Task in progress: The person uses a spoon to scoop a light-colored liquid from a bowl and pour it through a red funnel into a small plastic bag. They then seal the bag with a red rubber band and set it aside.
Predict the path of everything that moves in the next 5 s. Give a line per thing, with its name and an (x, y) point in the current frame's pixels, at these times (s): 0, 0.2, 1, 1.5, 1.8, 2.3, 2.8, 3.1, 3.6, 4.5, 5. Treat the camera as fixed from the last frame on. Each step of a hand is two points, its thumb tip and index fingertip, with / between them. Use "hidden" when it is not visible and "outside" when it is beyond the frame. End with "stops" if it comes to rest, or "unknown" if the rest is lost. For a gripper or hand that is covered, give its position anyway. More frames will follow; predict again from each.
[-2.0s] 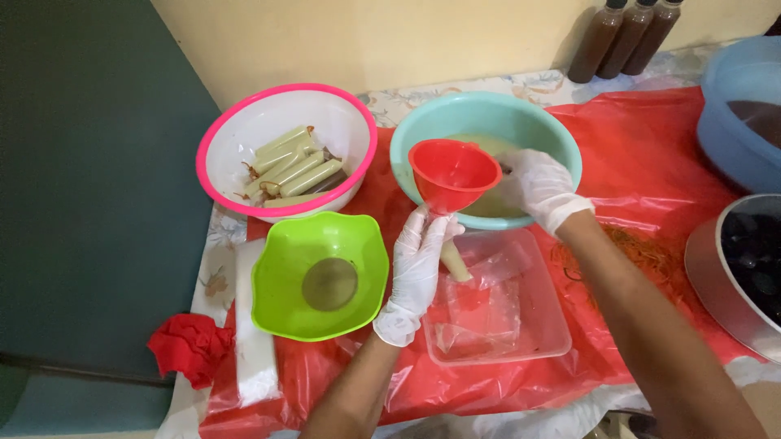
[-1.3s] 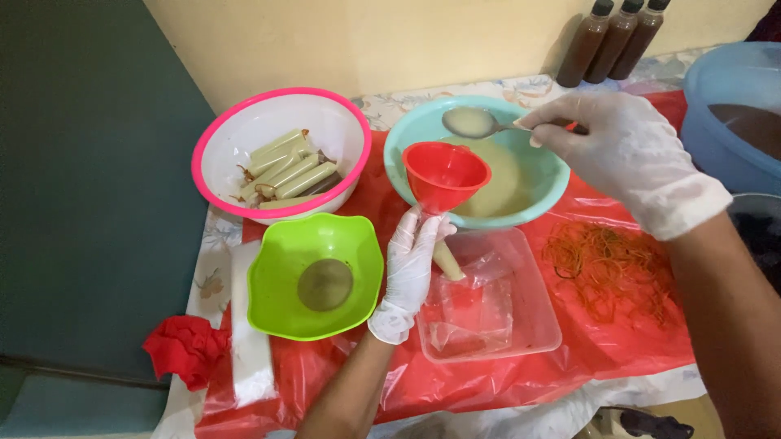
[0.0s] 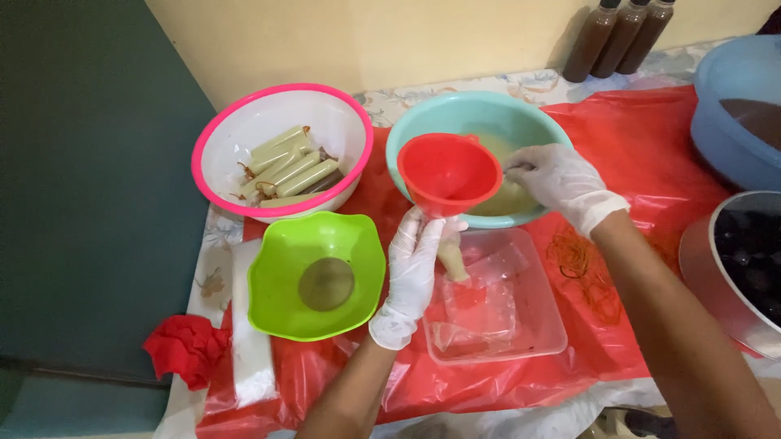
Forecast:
red funnel: (448, 174) (456, 177) (448, 178) (438, 172) (434, 171) (424, 168) (426, 176) (426, 170) stops
metal spoon: (512, 168) (513, 151) (486, 141) (500, 175) (495, 176) (497, 121) (465, 141) (482, 107) (489, 183) (496, 148) (502, 107)
left hand: (441, 222)/(436, 199) (444, 223)/(444, 201) (439, 219)/(443, 203) (435, 220)/(435, 201) (433, 220)/(433, 201) stops
right hand: (507, 171)/(501, 164) (527, 158)/(516, 151) (548, 146)/(525, 137) (493, 183)/(493, 185) (487, 185)/(482, 184) (535, 129)/(523, 127) (513, 147)/(498, 141) (534, 124)/(521, 110) (491, 187)/(483, 188) (525, 154)/(515, 145) (558, 113)/(543, 111)

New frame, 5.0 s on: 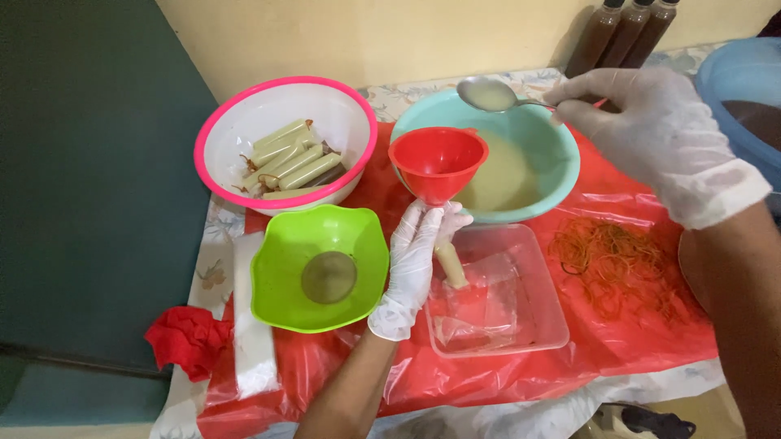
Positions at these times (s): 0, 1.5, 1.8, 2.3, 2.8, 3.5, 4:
metal spoon: (511, 100) (491, 157) (506, 129) (506, 107) (483, 126) (332, 284) (359, 304)
left hand: (436, 208)/(450, 203) (435, 212)/(437, 193) (435, 208)/(449, 205) (438, 209)/(450, 206) (439, 209)/(450, 208) (436, 217)/(440, 196) (447, 220)/(445, 198)
right hand: (568, 106)/(552, 105) (514, 161)/(505, 155) (546, 138)/(533, 135) (559, 115)/(548, 114) (539, 142)/(525, 122) (385, 267)/(384, 261) (443, 202)/(408, 168)

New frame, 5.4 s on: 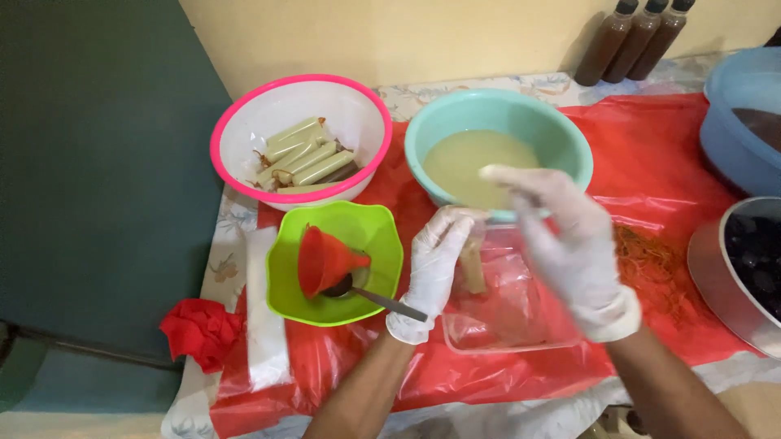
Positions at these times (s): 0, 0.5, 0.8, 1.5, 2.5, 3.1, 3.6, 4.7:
small plastic tube bag: (471, 262) (496, 270) (513, 261) (529, 276) (517, 308) (508, 303) (490, 205) (528, 213)
left hand: (468, 220)/(476, 218) (501, 226)/(524, 215) (483, 226)/(495, 197) (470, 303)/(493, 284) (527, 275)/(532, 263) (523, 273)/(537, 265) (498, 152)/(523, 160) (561, 153)/(573, 164)
right hand: (491, 208)/(481, 180) (493, 245)/(489, 234) (510, 235)/(504, 223) (533, 245)/(519, 242) (516, 273)/(506, 267) (528, 258)/(514, 250) (483, 281)/(523, 213) (542, 240)/(501, 227)

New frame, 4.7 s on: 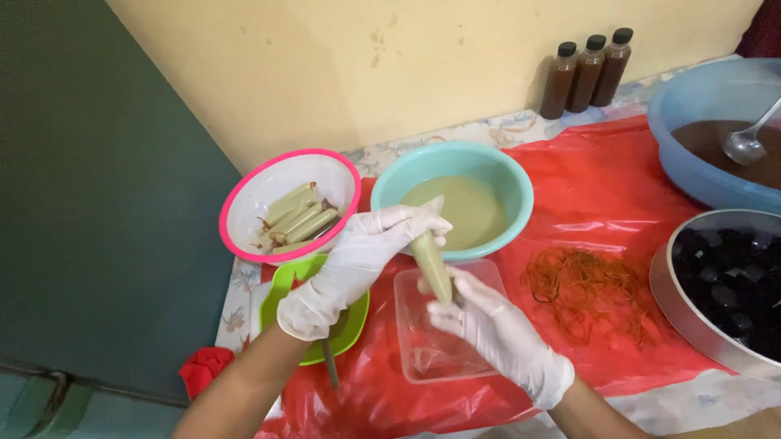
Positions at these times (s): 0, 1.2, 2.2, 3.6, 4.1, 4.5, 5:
small plastic tube bag: (431, 262) (430, 301) (395, 327) (410, 307) (394, 297) (413, 300) (418, 311)
left hand: (422, 221)/(443, 225) (384, 271)/(395, 259) (370, 286)/(382, 274) (365, 278)/(381, 266) (379, 281)/(388, 269) (394, 287)/(405, 283) (401, 293)/(414, 290)
right hand: (458, 281)/(432, 271) (457, 341)/(460, 305) (422, 363)/(419, 328) (452, 316)/(437, 353) (569, 290)/(559, 275) (560, 278)/(558, 274) (566, 239)/(554, 223)

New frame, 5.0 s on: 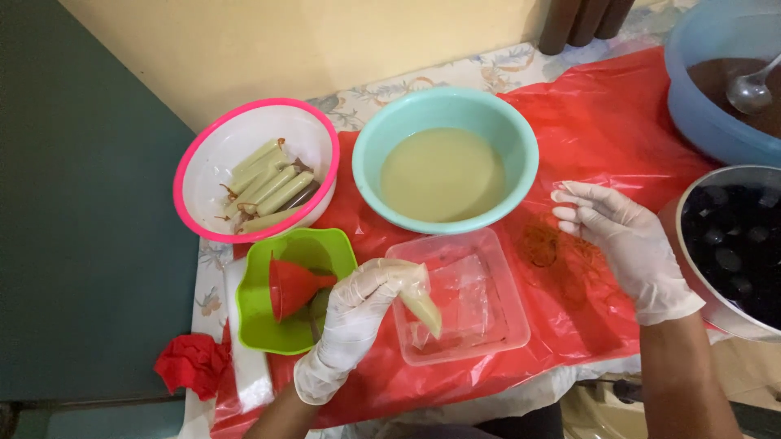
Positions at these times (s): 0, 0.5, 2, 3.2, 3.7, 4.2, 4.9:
small plastic tube bag: (421, 305) (422, 321) (439, 330) (432, 286) (448, 316) (446, 334) (423, 346)
red rubber band: (563, 201) (602, 206) (437, 278) (407, 259) (396, 243) (441, 280) (477, 245)
left hand: (401, 285)/(415, 280) (400, 298)/(415, 291) (432, 303)/(447, 295) (415, 274)/(431, 268) (411, 262)/(429, 274) (433, 306)/(449, 302) (429, 317)/(446, 323)
right hand: (580, 208)/(566, 188) (610, 223)/(596, 197) (448, 280)/(443, 284) (440, 347)/(432, 353) (427, 311)/(414, 310) (452, 301)/(443, 293) (522, 231)/(514, 222)

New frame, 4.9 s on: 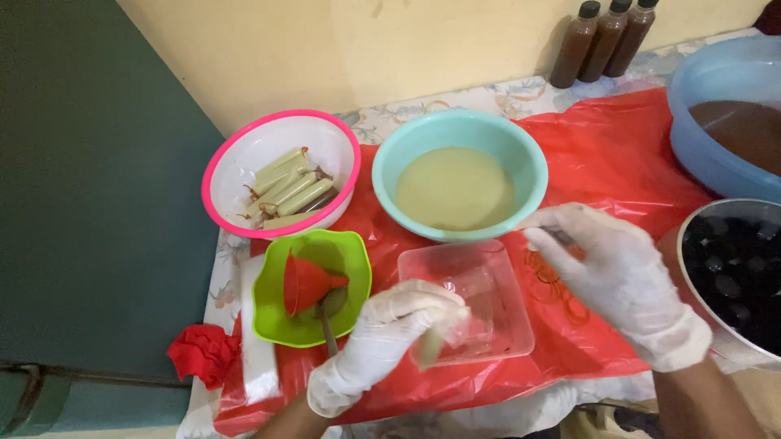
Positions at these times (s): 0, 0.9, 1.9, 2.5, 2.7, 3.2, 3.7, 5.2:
small plastic tube bag: (433, 338) (430, 323) (435, 323) (506, 316) (482, 352) (512, 332) (482, 352) (455, 298)
red rubber band: (488, 248) (432, 258) (469, 292) (458, 272) (430, 266) (436, 248) (441, 246) (449, 287)
left hand: (441, 311)/(456, 317) (449, 283)/(460, 285) (448, 284)/(463, 282) (480, 292)/(506, 297) (456, 297)/(473, 301) (460, 277)/(474, 278) (452, 278)/(470, 275) (443, 293)/(452, 276)
right hand: (531, 238)/(523, 230) (488, 276)/(478, 274) (486, 302)/(475, 291) (426, 373)/(426, 386) (449, 339)/(437, 306) (438, 353)/(433, 371) (447, 327)/(452, 341) (470, 285)/(463, 286)

